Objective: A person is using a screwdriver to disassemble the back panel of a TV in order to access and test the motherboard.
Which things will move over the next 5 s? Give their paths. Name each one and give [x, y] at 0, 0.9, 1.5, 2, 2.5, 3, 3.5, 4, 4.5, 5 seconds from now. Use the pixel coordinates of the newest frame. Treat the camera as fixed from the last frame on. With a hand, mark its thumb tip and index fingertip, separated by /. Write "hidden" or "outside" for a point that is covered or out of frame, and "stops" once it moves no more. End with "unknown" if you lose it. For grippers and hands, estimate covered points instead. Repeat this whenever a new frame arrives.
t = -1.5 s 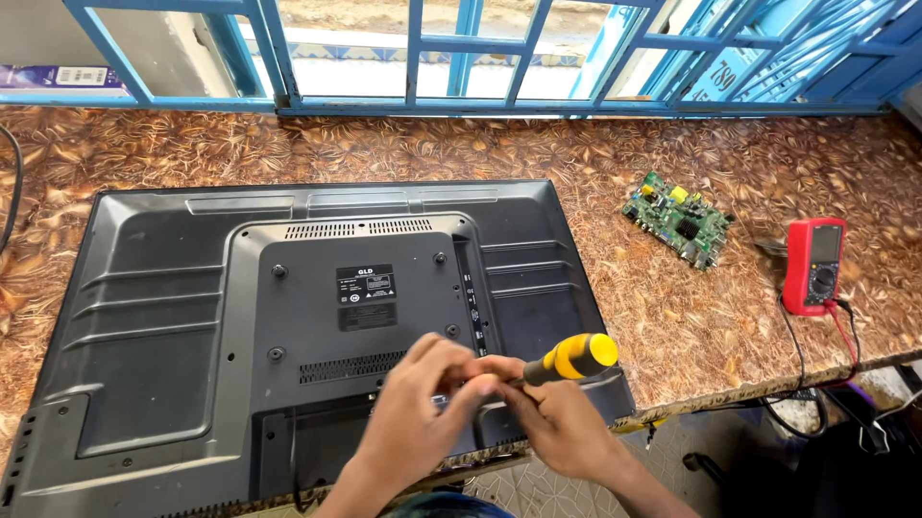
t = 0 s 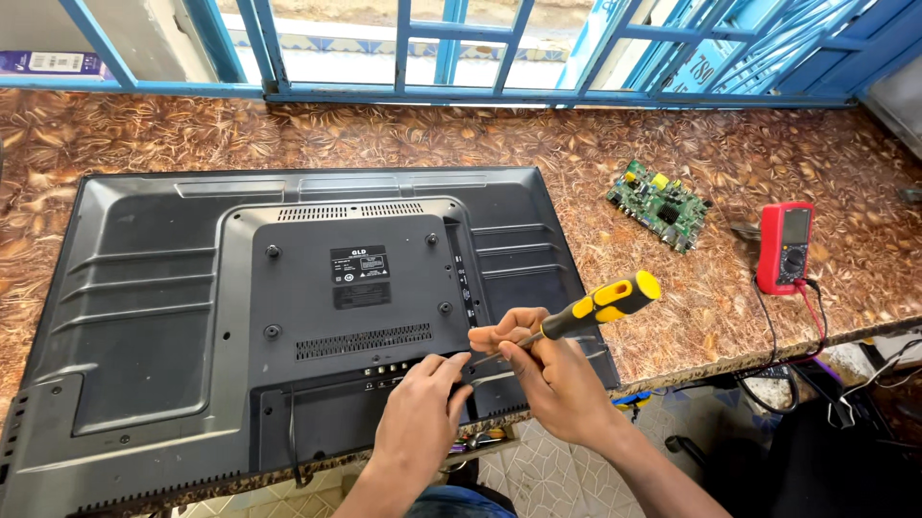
yellow and black screwdriver: [562, 325] [636, 322] [611, 337] [612, 335] [627, 325] [669, 309] [645, 318] [637, 318] [653, 316] [640, 306]
left hand: [465, 389]/[467, 356] [631, 330]/[634, 296] [647, 357]/[600, 333] [602, 343]/[611, 339] [599, 343]/[599, 340] [610, 342]/[600, 361] [606, 347]/[609, 347] [599, 348]/[576, 344] [614, 339]/[591, 363] [602, 337]/[593, 348]
right hand: [506, 342]/[482, 344] [593, 337]/[576, 338] [583, 367]/[572, 370] [581, 355]/[600, 377] [696, 304]/[681, 288] [729, 272]/[670, 293] [702, 281]/[650, 288] [671, 294]/[672, 295] [725, 301]/[689, 292] [708, 297]/[643, 292]

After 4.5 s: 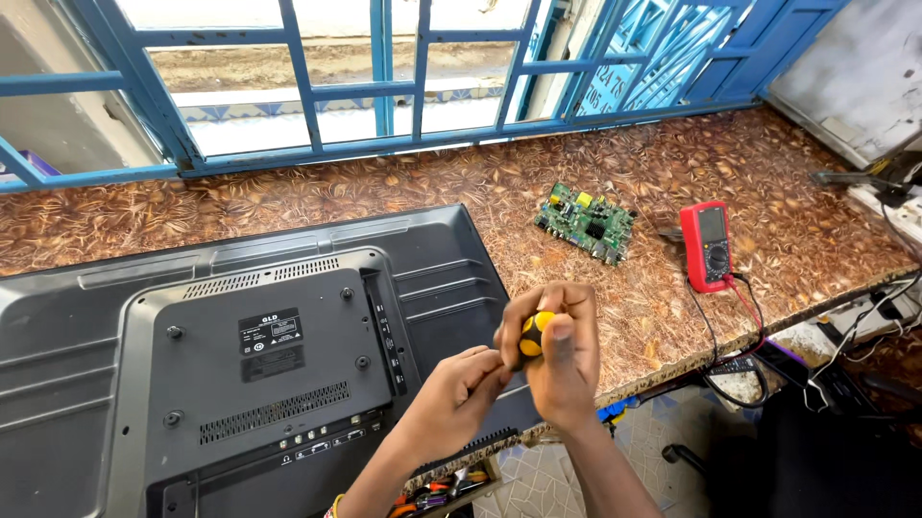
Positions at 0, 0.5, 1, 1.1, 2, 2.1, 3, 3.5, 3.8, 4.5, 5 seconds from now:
yellow and black screwdriver: [530, 341] [517, 334] [529, 343] [534, 336] [527, 350] [523, 346] [530, 353] [532, 357] [534, 361] [517, 369] [513, 369]
left hand: [511, 368]/[493, 396] [503, 367]/[497, 380] [518, 376]/[499, 373] [524, 372]/[503, 373] [536, 376]/[515, 367] [534, 374]/[508, 368] [517, 363]/[529, 358] [521, 364]/[530, 365] [520, 369]/[536, 365] [522, 386]/[503, 381] [521, 389]/[514, 398]
right hand: [562, 322]/[549, 315] [541, 321]/[500, 322] [562, 316]/[524, 304] [555, 321]/[541, 309] [557, 351]/[560, 364] [561, 351]/[551, 376] [545, 365]/[546, 357] [542, 367]/[538, 355] [543, 372]/[543, 363] [541, 384]/[539, 395] [575, 382]/[566, 405]

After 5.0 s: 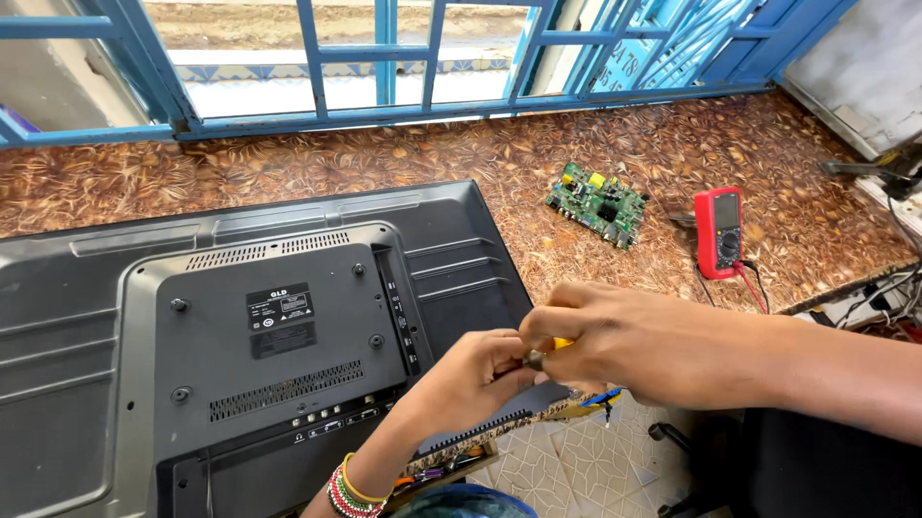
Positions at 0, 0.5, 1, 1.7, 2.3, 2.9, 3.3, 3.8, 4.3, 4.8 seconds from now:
yellow and black screwdriver: [539, 353] [543, 341] [592, 322] [630, 326] [631, 308] [625, 306] [614, 321] [615, 322] [601, 320] [620, 309]
left hand: [544, 373]/[536, 381] [543, 365]/[521, 345] [482, 340]/[488, 346] [493, 288]/[507, 303] [620, 326]/[638, 300] [633, 322]/[595, 307] [621, 347]/[605, 307] [592, 335]/[609, 329] [604, 350]/[592, 323] [602, 325]/[592, 316]
right hand: [607, 368]/[599, 391] [515, 397]/[507, 353] [539, 343]/[521, 339] [582, 336]/[579, 342] [586, 339]/[591, 359] [634, 296]/[645, 277] [643, 325]/[617, 311] [636, 325]/[638, 319] [588, 341]/[590, 358] [587, 330]/[584, 344]

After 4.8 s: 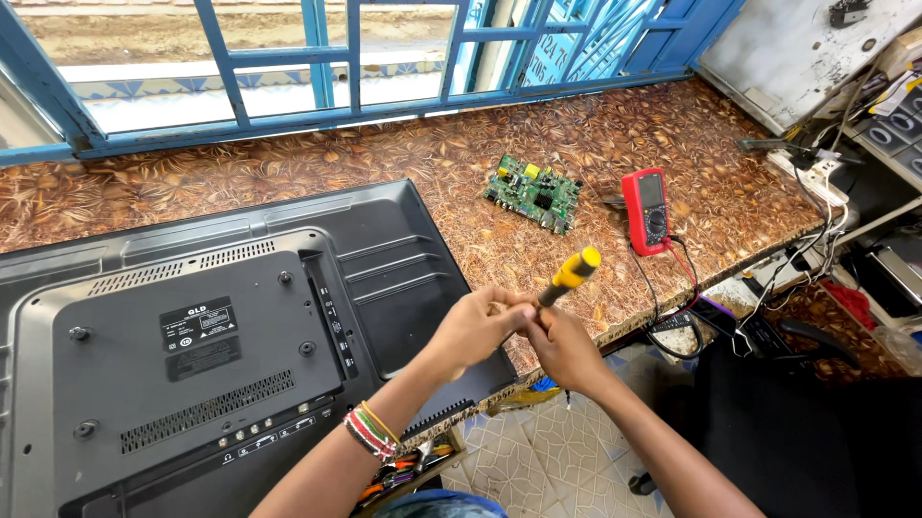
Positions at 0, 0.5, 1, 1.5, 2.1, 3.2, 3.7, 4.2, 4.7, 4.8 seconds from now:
yellow and black screwdriver: [550, 294] [588, 289] [614, 326] [587, 339] [578, 349] [579, 350] [585, 341] [609, 321] [535, 271] [503, 262]
left hand: [533, 311]/[525, 303] [483, 307]/[483, 335] [502, 310]/[502, 328] [518, 296]/[525, 314] [593, 359]/[574, 335] [568, 378]/[564, 364] [543, 342]/[543, 345] [429, 348]/[439, 362] [411, 359]/[417, 407] [346, 369]/[357, 406]
right hand: [522, 317]/[522, 330] [531, 306]/[516, 305] [560, 336]/[550, 339] [536, 352]/[526, 350] [550, 380]/[557, 397] [553, 377]/[558, 403] [540, 362]/[528, 369] [549, 338]/[546, 342] [466, 311]/[456, 311] [435, 291]/[422, 305]

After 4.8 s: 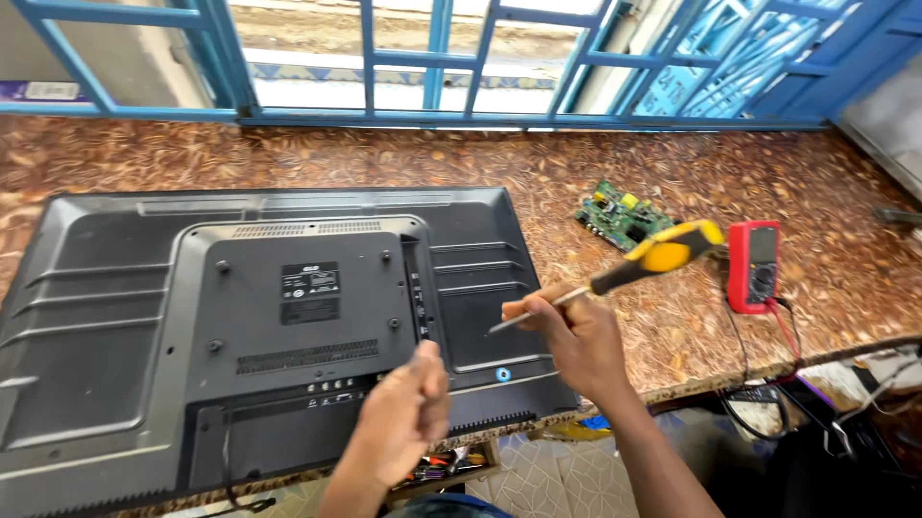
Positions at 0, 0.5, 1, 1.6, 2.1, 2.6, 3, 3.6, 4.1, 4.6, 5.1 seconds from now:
yellow and black screwdriver: [602, 283] [478, 258] [474, 248] [480, 258] [467, 283] [459, 268] [454, 274] [461, 272] [475, 261] [462, 259] [453, 266]
left hand: [426, 352]/[430, 389] [343, 308]/[362, 328] [469, 266]/[476, 245] [486, 276]/[470, 270] [489, 299]/[484, 299] [454, 286]/[457, 274] [470, 289]/[439, 291] [458, 293]/[462, 297] [473, 301]/[454, 295] [457, 276]/[474, 281] [462, 279]/[464, 288]
right hand: [529, 298]/[511, 308] [437, 283]/[440, 299] [455, 291]/[475, 307] [500, 255]/[507, 218] [502, 273]/[507, 290] [497, 253]/[475, 260] [472, 275]/[479, 259] [466, 261]/[499, 241] [449, 288]/[483, 228] [493, 261]/[445, 259] [489, 256]/[478, 263]

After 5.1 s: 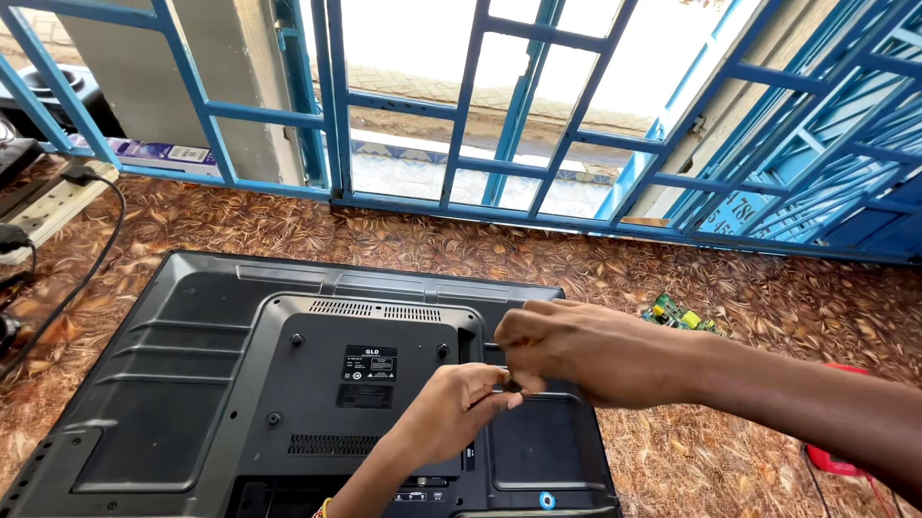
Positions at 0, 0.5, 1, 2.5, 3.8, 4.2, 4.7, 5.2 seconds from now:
yellow and black screwdriver: [513, 383] [510, 370] [556, 346] [509, 240] [498, 253] [499, 250] [499, 256] [525, 246]
left hand: [519, 395]/[519, 403] [529, 401]/[482, 386] [448, 362]/[447, 372] [507, 256]/[513, 231] [511, 268]/[498, 255] [499, 268]/[509, 260] [498, 271]/[497, 267] [468, 276]/[461, 285]
right hand: [552, 382]/[542, 391] [481, 422]/[487, 412] [507, 374]/[501, 379] [496, 284]/[489, 281] [477, 297]/[485, 312] [473, 289]/[485, 305] [476, 291]/[482, 304] [490, 283]/[482, 268]

